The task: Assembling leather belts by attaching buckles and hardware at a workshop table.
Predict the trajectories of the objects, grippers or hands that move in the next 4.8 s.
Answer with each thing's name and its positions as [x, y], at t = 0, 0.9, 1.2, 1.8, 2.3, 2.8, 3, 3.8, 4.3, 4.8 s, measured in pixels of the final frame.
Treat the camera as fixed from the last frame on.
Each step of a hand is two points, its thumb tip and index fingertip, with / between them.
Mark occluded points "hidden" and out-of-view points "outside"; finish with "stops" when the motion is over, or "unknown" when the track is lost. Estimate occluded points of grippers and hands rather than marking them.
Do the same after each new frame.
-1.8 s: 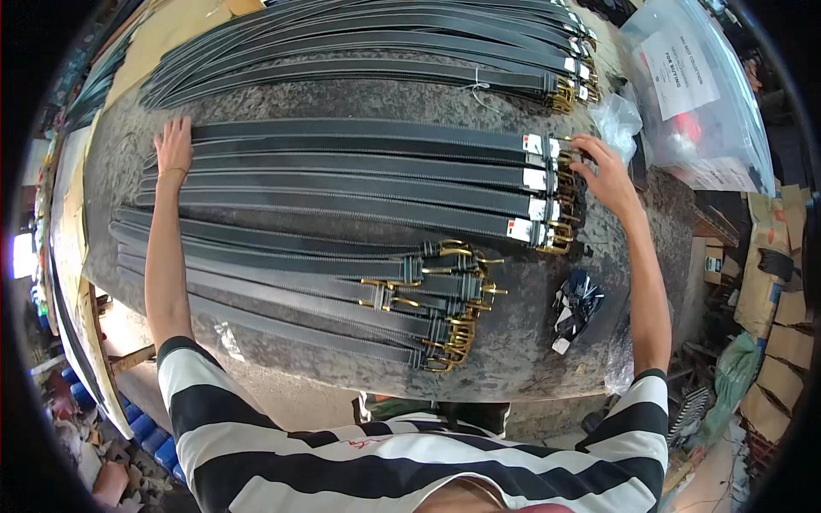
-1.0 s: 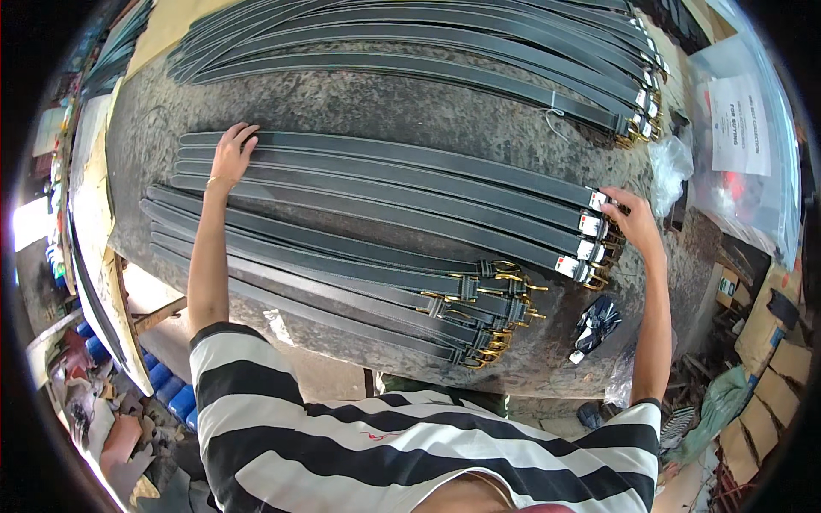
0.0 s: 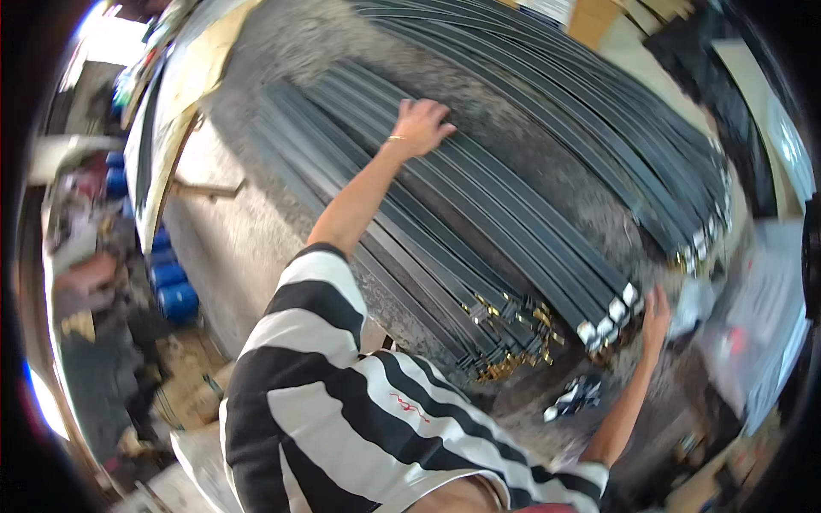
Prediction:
dark leather belt with gold buckle: [363, 254] [363, 254] [398, 211] [415, 223] [432, 281] [425, 267] [423, 261] [425, 267] [428, 271] [430, 273]
left hand: [447, 126]/[442, 110] [479, 338]/[492, 327] [487, 332]/[504, 318] [470, 353]/[487, 350] [496, 414]/[520, 406] [478, 385]/[474, 379] [476, 378]/[479, 375] [464, 363]/[468, 365] [489, 384]/[493, 386] [490, 387]/[494, 388]
right hand: [649, 292]/[656, 284] [562, 423]/[568, 420] [571, 412]/[573, 412] [605, 436]/[605, 428] [574, 467]/[577, 465] [499, 400]/[499, 400] [492, 392]/[495, 391] [500, 412]/[508, 410] [495, 413]/[502, 413] [503, 413]/[506, 412]

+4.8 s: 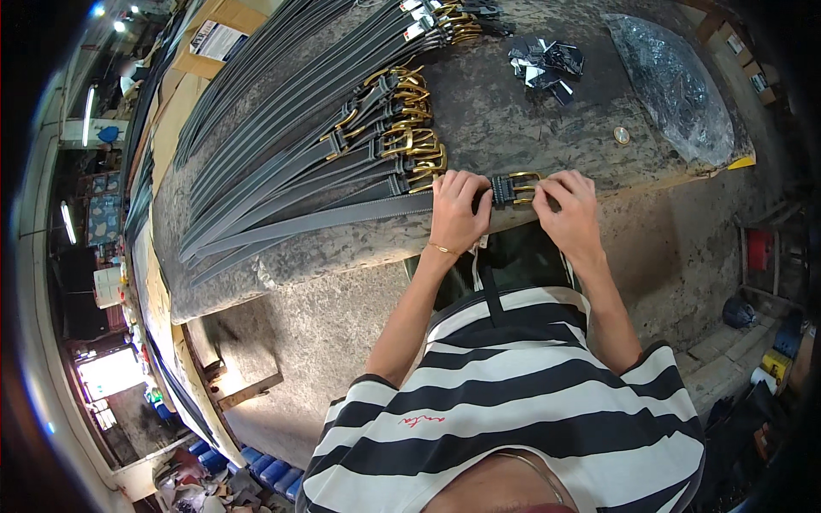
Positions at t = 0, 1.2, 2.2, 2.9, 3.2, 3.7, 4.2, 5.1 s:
black and white barcode tag: hidden hidden [463, 181] [481, 202] [483, 198] [485, 201] [477, 192] [490, 189]
left hand: [486, 193]/[487, 186] [502, 214]/[520, 193] [519, 208]/[521, 194] [483, 195]/[481, 188] [484, 209]/[482, 195] [481, 209]/[485, 187] [476, 214]/[474, 199] [485, 198]/[484, 192]
right hand: [540, 193]/[539, 186] [544, 196]/[539, 181] [548, 224]/[551, 210] [520, 224]/[520, 216] [514, 206]/[515, 196] [514, 202]/[514, 191] [512, 203]/[512, 194] [506, 204]/[507, 197]

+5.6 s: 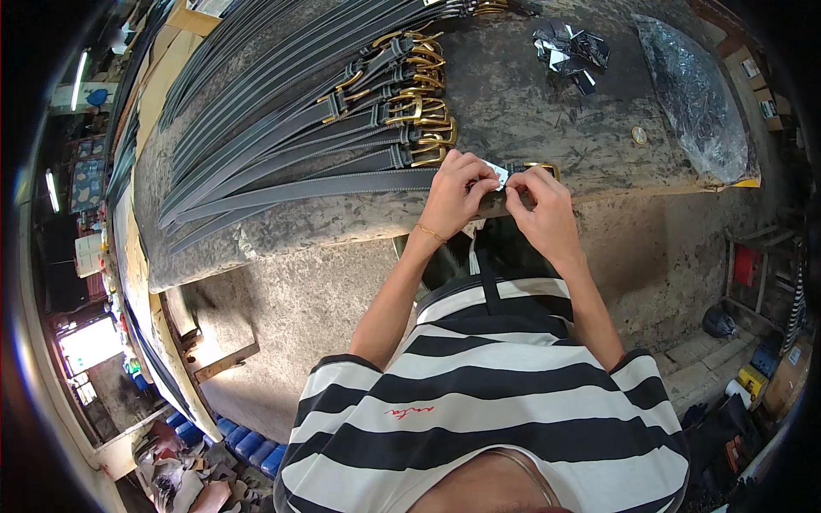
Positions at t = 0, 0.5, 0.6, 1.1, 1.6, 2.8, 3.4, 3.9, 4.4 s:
black plastic belt hanger: hidden hidden hidden hidden hidden hidden hidden [644, 219] [613, 225]
left hand: [493, 184]/[490, 179] [497, 189]/[494, 181] [494, 190]/[491, 176] [486, 195]/[498, 175] [484, 193]/[486, 174] [493, 191]/[489, 163] [492, 191]/[484, 163] [589, 226]/[593, 191] [571, 239]/[591, 219]
right hand: [512, 189]/[516, 185] [510, 192]/[511, 184] [509, 195]/[511, 182] [523, 200]/[525, 183] [522, 205]/[524, 185] [700, 150]/[705, 144] [712, 153]/[711, 153] [661, 245]/[662, 233] [616, 217]/[609, 210]

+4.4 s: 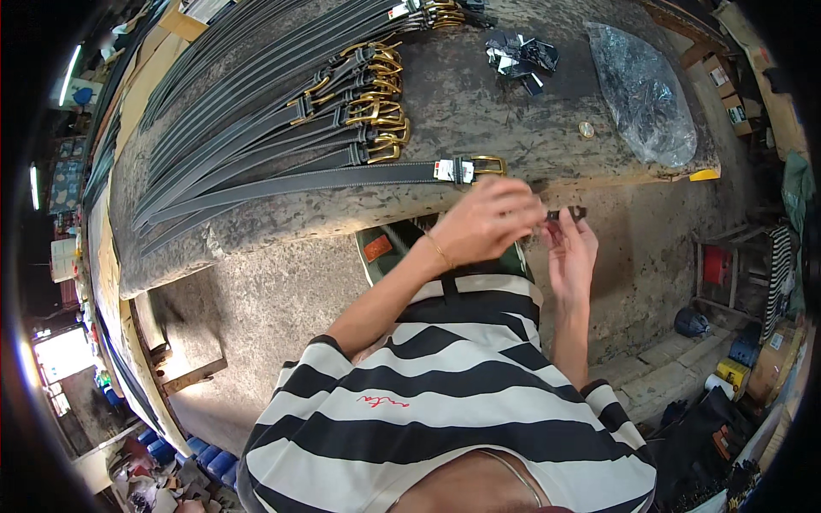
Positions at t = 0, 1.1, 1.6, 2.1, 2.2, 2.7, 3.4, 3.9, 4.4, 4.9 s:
dark leather belt with gold buckle: [321, 180] [319, 177] [323, 172] [323, 175] [324, 174] [324, 178] [320, 180] [313, 182] [285, 184] [262, 202]
black plastic belt hanger: [563, 214] [519, 176] [527, 166] [531, 174] [532, 174] [537, 179] [528, 167] [526, 165] [516, 169] [531, 156]
left hand: [521, 228]/[537, 206] [482, 183]/[477, 165] [488, 178]/[481, 167] [495, 183]/[487, 166] [497, 181]/[491, 160] [499, 176]/[497, 154] [447, 181]/[448, 160] [454, 183]/[452, 161] [438, 186]/[429, 160] [427, 188]/[417, 159]
right hand: [567, 208]/[560, 204] [515, 174]/[535, 166] [487, 181]/[550, 151] [522, 172]/[532, 161] [523, 171]/[533, 161] [528, 167]/[536, 166] [531, 178]/[534, 158] [525, 171]/[526, 153] [511, 187]/[505, 165] [520, 178]/[512, 152]

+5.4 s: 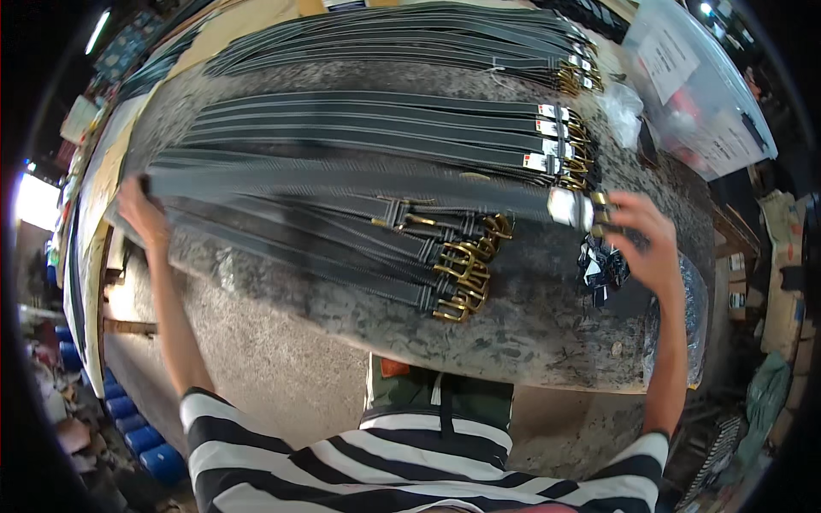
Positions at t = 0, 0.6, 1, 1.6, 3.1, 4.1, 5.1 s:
dark leather belt with gold buckle: [366, 177] [403, 130] [390, 131] stops
dark leather belt with gold buckle: [305, 231] [305, 231] [305, 231] [305, 231] [386, 286] [401, 300] [409, 297]
black and white barcode tag: [562, 205] [549, 137] [549, 143] [549, 143] [549, 143] [549, 143] hidden
black plastic belt hanger: [617, 215] [604, 158] [602, 154] hidden hidden hidden hidden
left hand: [150, 192]/[145, 170] [203, 140]/[205, 123] [306, 121]/[305, 104] [414, 149]/[410, 119] [496, 338]/[508, 318] [603, 388]/[617, 366] [486, 321]/[493, 318]
right hand: [614, 238]/[620, 217] [602, 178]/[602, 158] [603, 169]/[604, 147] [569, 309]/[574, 295] [613, 331]/[617, 320] [653, 388]/[652, 377] [540, 351]/[546, 339]

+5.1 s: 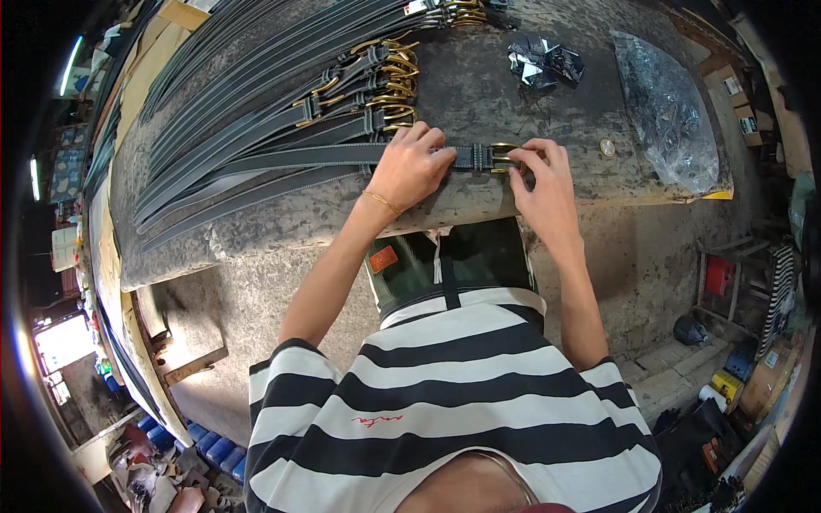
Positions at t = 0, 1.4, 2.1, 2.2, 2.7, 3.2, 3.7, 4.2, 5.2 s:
black and white barcode tag: hidden hidden [426, 157] [423, 156] [424, 157] [437, 160] [451, 163] [466, 162] [467, 158]
left hand: [444, 164]/[449, 158] [462, 168]/[465, 141] [491, 174]/[498, 164] [490, 171]/[496, 163] [491, 168]/[496, 160] [480, 177]/[486, 159] [450, 175]/[448, 164] [465, 171]/[463, 166] [465, 171]/[464, 160]
right hand: [514, 172]/[514, 156] [520, 162]/[521, 158] [524, 186]/[527, 182] [517, 182]/[523, 181] [513, 169]/[522, 173] [511, 178]/[515, 172] [492, 178]/[491, 165] [488, 162]/[483, 153] [478, 167]/[475, 147]

